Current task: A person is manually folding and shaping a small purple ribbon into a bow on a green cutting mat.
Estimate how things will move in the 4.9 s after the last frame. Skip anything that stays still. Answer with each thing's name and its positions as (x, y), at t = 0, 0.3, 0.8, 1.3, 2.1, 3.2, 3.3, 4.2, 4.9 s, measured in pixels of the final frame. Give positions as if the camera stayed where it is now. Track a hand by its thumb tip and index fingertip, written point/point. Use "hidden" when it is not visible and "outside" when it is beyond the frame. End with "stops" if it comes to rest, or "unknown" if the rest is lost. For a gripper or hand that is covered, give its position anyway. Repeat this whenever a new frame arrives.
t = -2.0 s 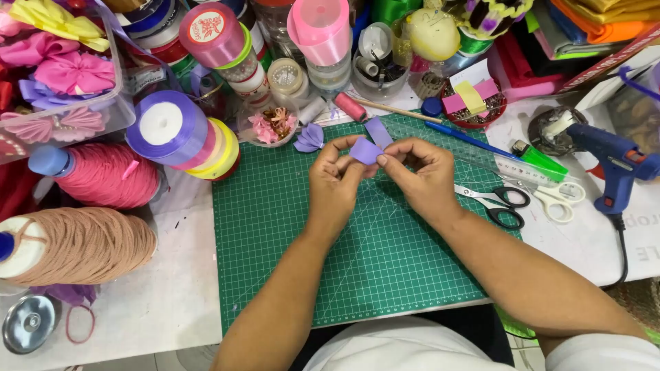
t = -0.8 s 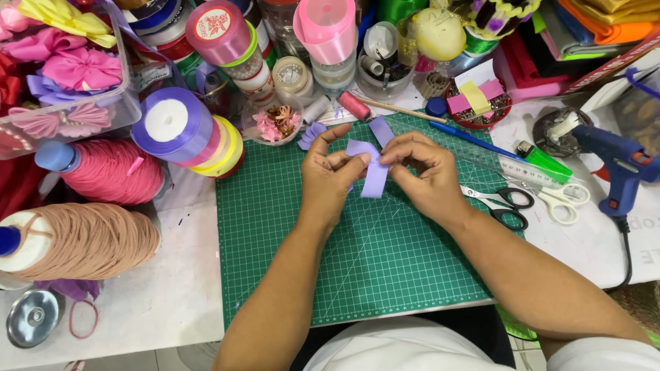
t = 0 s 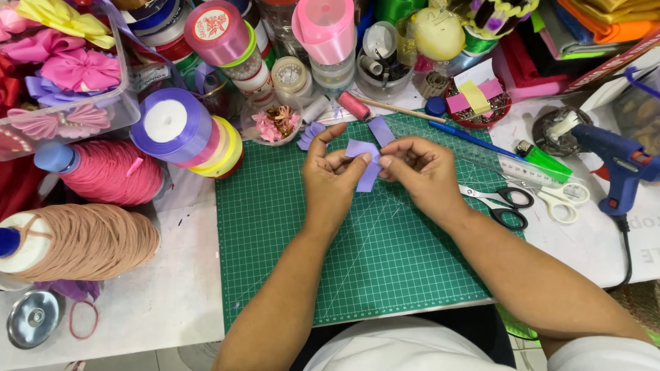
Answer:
left hand: (371, 158)/(347, 125) (375, 160)/(352, 123) (380, 166)/(350, 119) (381, 167)/(344, 117) (377, 161)/(350, 126) (374, 167)/(372, 151) (373, 164)/(374, 150) (377, 165)/(377, 146) (380, 164)/(371, 141)

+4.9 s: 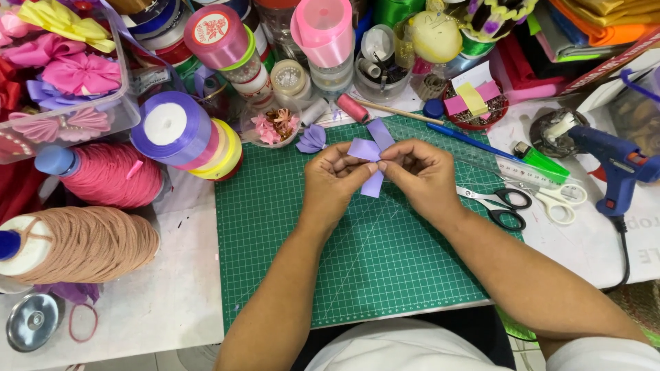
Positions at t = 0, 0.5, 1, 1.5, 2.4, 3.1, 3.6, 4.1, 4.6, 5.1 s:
purple ribbon strip: (369, 161) (375, 171) (370, 169) (378, 152) (387, 152) stops
left hand: (379, 166)/(370, 143) (375, 171)/(369, 145) (373, 182)/(368, 139) (375, 170)/(354, 132) (388, 171)/(358, 132) (383, 168)/(347, 135) (385, 169)/(350, 135) (383, 169)/(351, 136) (388, 177)/(387, 140) (391, 178)/(390, 167)
right hand: (379, 161)/(381, 153) (385, 155)/(384, 149) (379, 177)/(375, 167) (386, 160)/(389, 156) (392, 150)/(398, 149) (391, 151)/(397, 152) (388, 155)/(397, 153) (385, 158)/(396, 152) (393, 154)/(405, 145) (390, 167)/(402, 151)

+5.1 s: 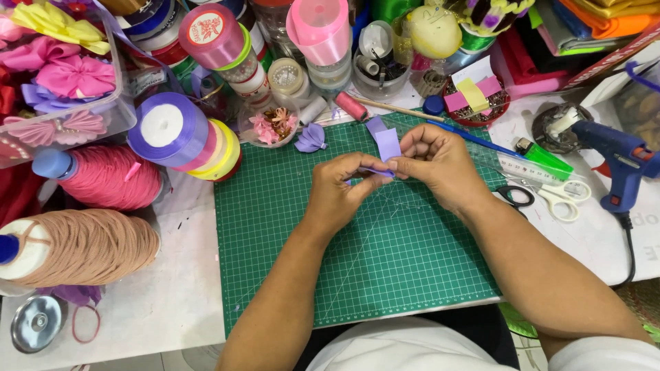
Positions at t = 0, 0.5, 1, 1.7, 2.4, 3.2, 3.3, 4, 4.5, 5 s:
purple ribbon strip: (387, 153) (378, 150) (372, 150) (370, 151) (371, 155) (359, 152) (332, 140) (309, 138) (333, 152) (354, 158)
purple ribbon petal on a threaded needle: hidden hidden hidden hidden hidden (342, 186) (342, 186) (342, 186) (356, 153) (363, 151)
left hand: (390, 177)/(388, 166) (386, 164)/(374, 167) (376, 156)/(367, 163) (380, 157)/(373, 147) (379, 156)/(369, 149) (361, 147)/(354, 146) (333, 135)/(325, 138) (301, 133)/(303, 131) (339, 150)/(333, 150) (357, 151)/(354, 150)
right hand: (389, 166)/(401, 150) (382, 165)/(394, 155) (382, 169)/(382, 163) (379, 171)/(382, 161) (376, 166)/(376, 160) (376, 163)/(375, 152) (380, 156)/(379, 147) (357, 172)/(361, 173) (377, 151)/(380, 152) (363, 154)/(365, 143)

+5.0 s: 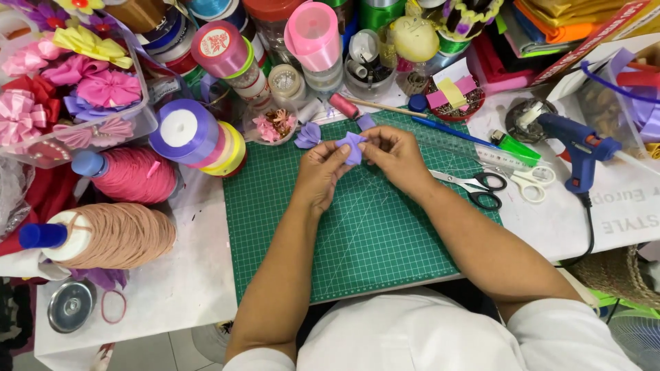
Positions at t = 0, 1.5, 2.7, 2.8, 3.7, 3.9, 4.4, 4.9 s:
purple ribbon strip: (349, 150) (357, 152) (358, 157) stops
purple ribbon petal on a threaded needle: (356, 144) (366, 154) (366, 159) (366, 160) (367, 161) stops
left hand: (350, 145)/(348, 144) (355, 148)/(347, 150) (362, 152)/(355, 150) stops
right hand: (356, 147)/(357, 138) (366, 154)/(368, 143) (364, 160)/(363, 149) (363, 160)/(362, 149) (367, 147)/(363, 146) stops

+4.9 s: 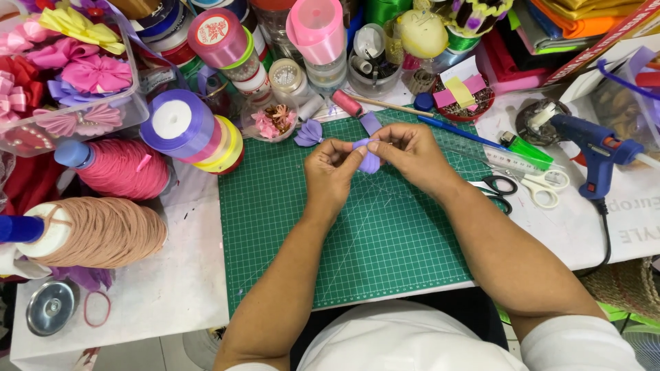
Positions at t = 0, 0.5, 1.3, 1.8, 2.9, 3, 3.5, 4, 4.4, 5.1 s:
left hand: (367, 148)/(360, 148) (374, 154)/(355, 126) (368, 158)/(343, 116) (369, 160)/(349, 115) (359, 153)/(337, 117) (361, 153)/(337, 118) (363, 154)/(336, 117) (365, 159)/(345, 148) (374, 162)/(368, 145) (366, 159)/(355, 135)
right hand: (366, 146)/(364, 145) (366, 146)/(364, 145) (380, 155)/(374, 152) (378, 157)/(373, 157) (380, 156)/(371, 152) (379, 156)/(370, 151) (379, 155)/(372, 151) (380, 159)/(374, 158) stops

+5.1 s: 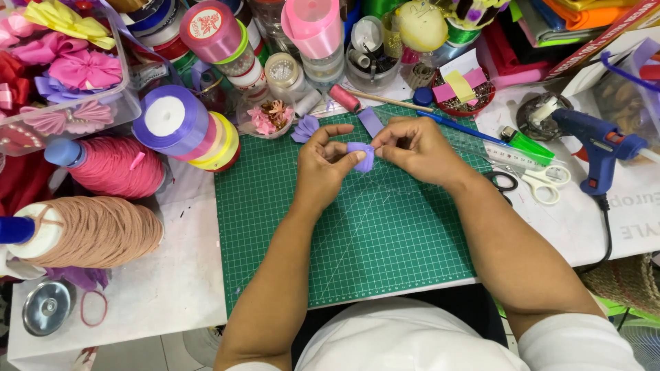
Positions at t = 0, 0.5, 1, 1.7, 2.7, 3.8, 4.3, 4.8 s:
purple ribbon strip: (359, 154) (357, 149) (358, 150) (362, 153) (362, 156) (366, 162) stops
left hand: (364, 156)/(352, 131) (364, 150)/(351, 142) (365, 151)/(352, 143) (365, 151)/(357, 149) (357, 147)/(351, 124) (362, 153)/(350, 119) stops

